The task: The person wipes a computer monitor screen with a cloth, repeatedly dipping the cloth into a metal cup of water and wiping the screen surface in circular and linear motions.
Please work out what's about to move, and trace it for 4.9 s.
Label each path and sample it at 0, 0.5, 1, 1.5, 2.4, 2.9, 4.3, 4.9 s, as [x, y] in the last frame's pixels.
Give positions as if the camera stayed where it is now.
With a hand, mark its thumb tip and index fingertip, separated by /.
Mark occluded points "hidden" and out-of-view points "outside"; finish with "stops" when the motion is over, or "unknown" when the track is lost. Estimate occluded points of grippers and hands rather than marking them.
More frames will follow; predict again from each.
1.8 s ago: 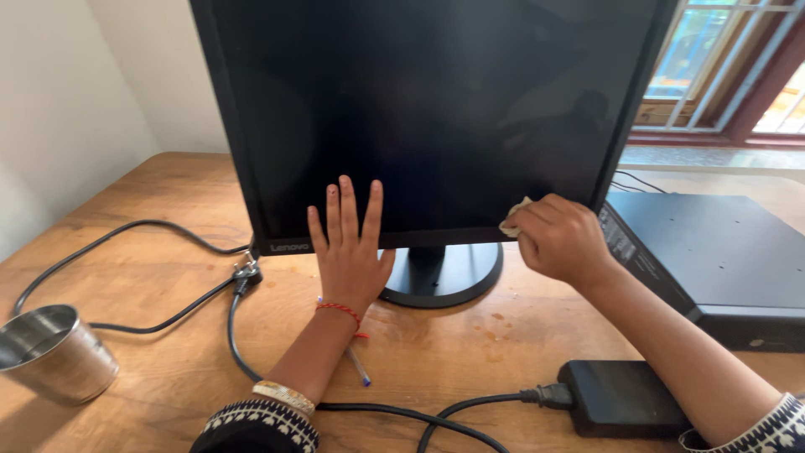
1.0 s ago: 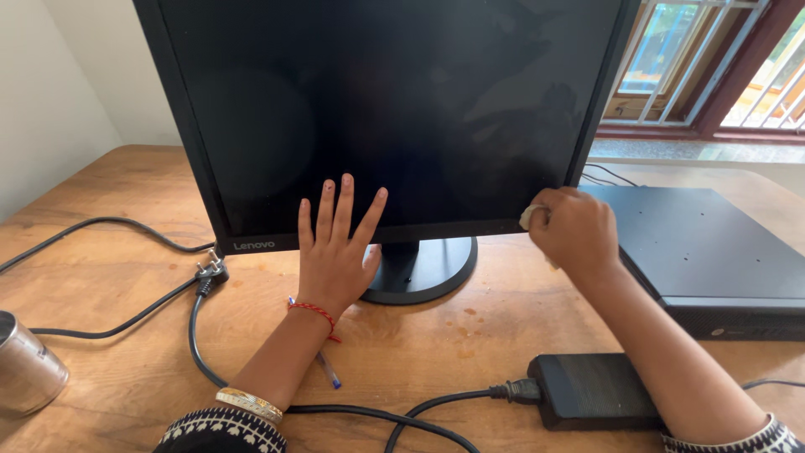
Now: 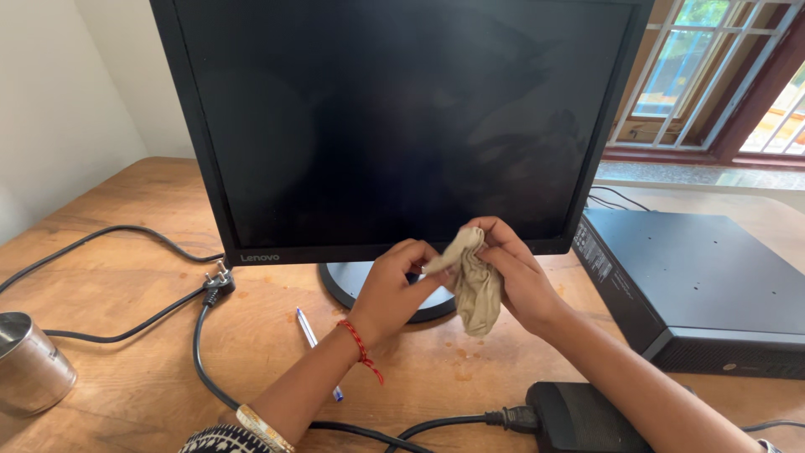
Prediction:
beige cloth: [473, 279] [417, 276] [451, 270] [454, 256] [450, 260] [471, 298] [395, 171] outside
left hand: [449, 275]/[440, 272] [409, 218]/[409, 230] [438, 250]/[435, 244] [437, 266]/[439, 220] [407, 239]/[430, 219] [472, 305]/[464, 273] [455, 208]/[422, 151] outside
right hand: [480, 248]/[464, 228] [461, 259]/[448, 244] [477, 246]/[463, 250] [469, 267]/[475, 220] [478, 256]/[474, 231] [478, 267]/[470, 249] [560, 185]/[567, 184] [553, 187]/[563, 191]

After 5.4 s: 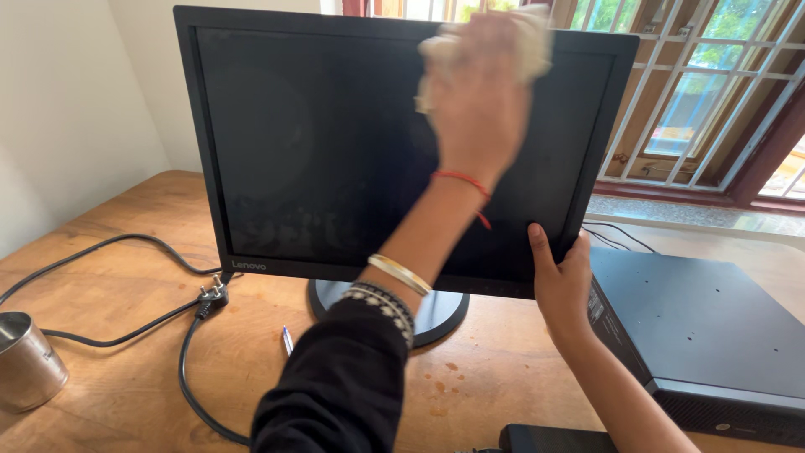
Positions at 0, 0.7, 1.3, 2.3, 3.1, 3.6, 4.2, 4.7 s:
beige cloth: [485, 53] [460, 77] [443, 98] [406, 68] [570, 102] [525, 219] [536, 173] [551, 193]
left hand: [520, 78]/[502, 16] [465, 120]/[471, 55] [499, 135]/[446, 80] [445, 83]/[393, 44] [597, 120]/[618, 67] [538, 232]/[569, 207] [543, 188]/[578, 151] [565, 209]/[588, 172]
right hand: [534, 226]/[549, 232] [535, 225]/[547, 227] [534, 226]/[553, 232] [537, 227]/[553, 232] [575, 223]/[557, 236] [591, 231]/[563, 220] [588, 231]/[571, 222] [599, 235]/[582, 215]

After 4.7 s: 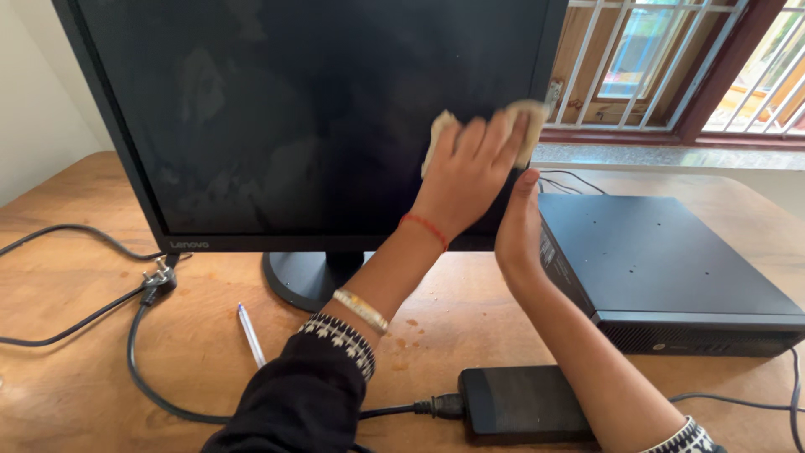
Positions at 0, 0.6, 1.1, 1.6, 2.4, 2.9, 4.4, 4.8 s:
beige cloth: [485, 138] [442, 232] [377, 239] [250, 26] [458, 143] [375, 155] [243, 106] [196, 67]
left hand: [501, 153]/[519, 112] [474, 248]/[490, 232] [397, 257]/[408, 239] [260, 42]/outside [477, 164]/[497, 124] [375, 172]/[416, 157] [262, 129]/[255, 80] [229, 64]/[179, 22]
right hand: [534, 176]/[522, 159] [530, 172]/[506, 171] [522, 173]/[520, 158] [519, 173]/[501, 183] [519, 175]/[499, 174] [516, 176]/[507, 167] [515, 170]/[498, 191] [514, 171]/[501, 172]

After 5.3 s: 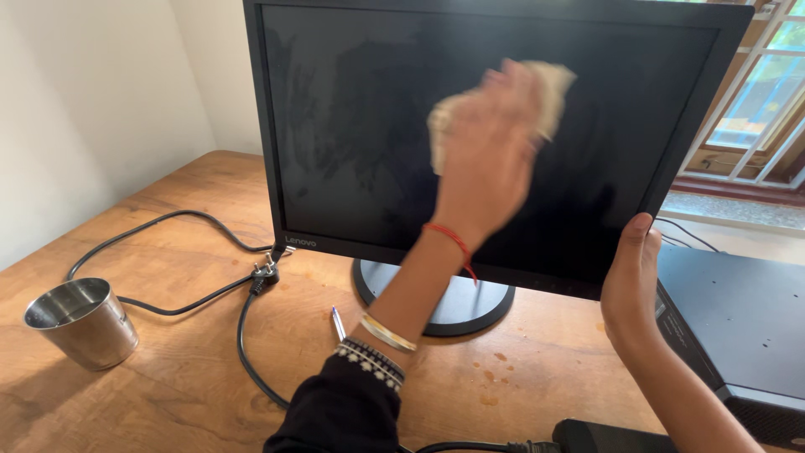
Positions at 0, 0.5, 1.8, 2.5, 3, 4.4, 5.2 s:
beige cloth: [501, 113] [470, 75] [511, 86] [625, 184] [590, 209] [558, 256] [496, 231]
left hand: [526, 142]/[530, 89] [470, 101]/[480, 46] [532, 106]/[532, 52] [655, 207]/[674, 177] [623, 230]/[638, 225] [562, 288]/[600, 261] [494, 241]/[532, 223]
right hand: [644, 221]/[617, 235] [645, 221]/[625, 217] [643, 223]/[643, 223] [653, 227]/[631, 216] [666, 232]/[611, 228] [677, 234]/[634, 221] [663, 229]/[648, 213]

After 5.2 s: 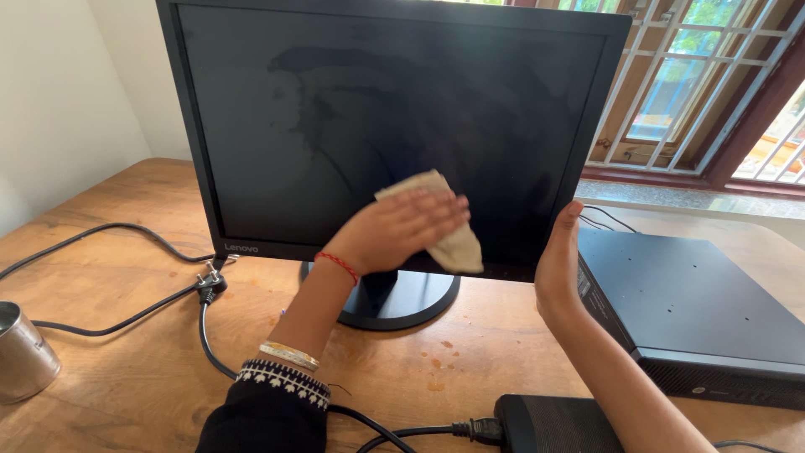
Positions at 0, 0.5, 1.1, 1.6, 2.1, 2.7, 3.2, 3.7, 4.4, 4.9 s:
beige cloth: [434, 220] [363, 130] [462, 209] [402, 152] [421, 167] [429, 181] [466, 223] [401, 143] [439, 123] [525, 131]
left hand: [432, 230]/[466, 210] [403, 141]/[364, 91] [467, 225]/[499, 204] [404, 177]/[416, 128] [414, 177]/[431, 139] [431, 203]/[438, 153] [465, 234]/[494, 208] [389, 153]/[406, 112] [459, 137]/[441, 83] [531, 145]/[549, 95]
right hand: [578, 208]/[569, 195] [564, 210]/[546, 208] [568, 208]/[555, 206] [566, 209]/[545, 209] [566, 208]/[547, 207] [562, 211]/[550, 208] [565, 211]/[550, 213] [558, 211]/[546, 211] [545, 208]/[570, 214] [549, 210]/[566, 211]

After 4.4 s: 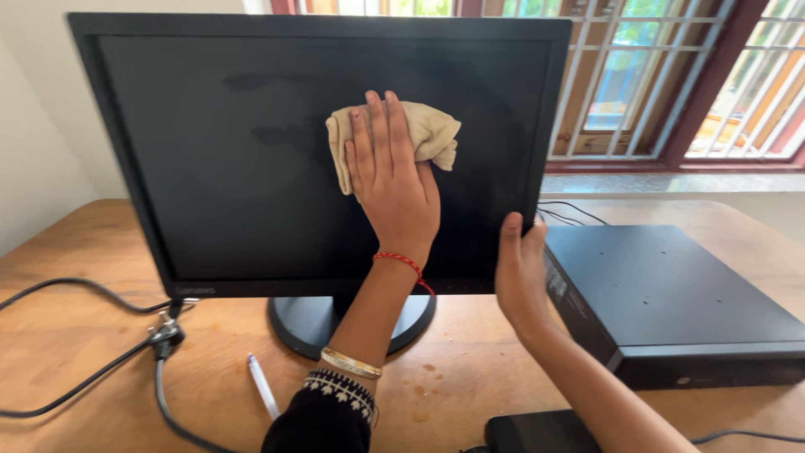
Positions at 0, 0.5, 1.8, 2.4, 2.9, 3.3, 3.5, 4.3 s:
beige cloth: [392, 138] [482, 140] [479, 227] [424, 166] [421, 237] [359, 210] [283, 169] [325, 190]
left hand: [415, 151]/[389, 97] [489, 153]/[501, 102] [491, 249]/[518, 220] [421, 178]/[439, 136] [428, 254]/[453, 225] [360, 223]/[390, 197] [283, 189]/[302, 144] [345, 211]/[345, 169]
right hand: [511, 214]/[537, 215] [515, 216]/[533, 214] [555, 213]/[537, 197] [529, 221]/[549, 186] [472, 243]/[509, 179] [441, 213]/[464, 158] [379, 193]/[388, 132] [366, 203]/[371, 147]

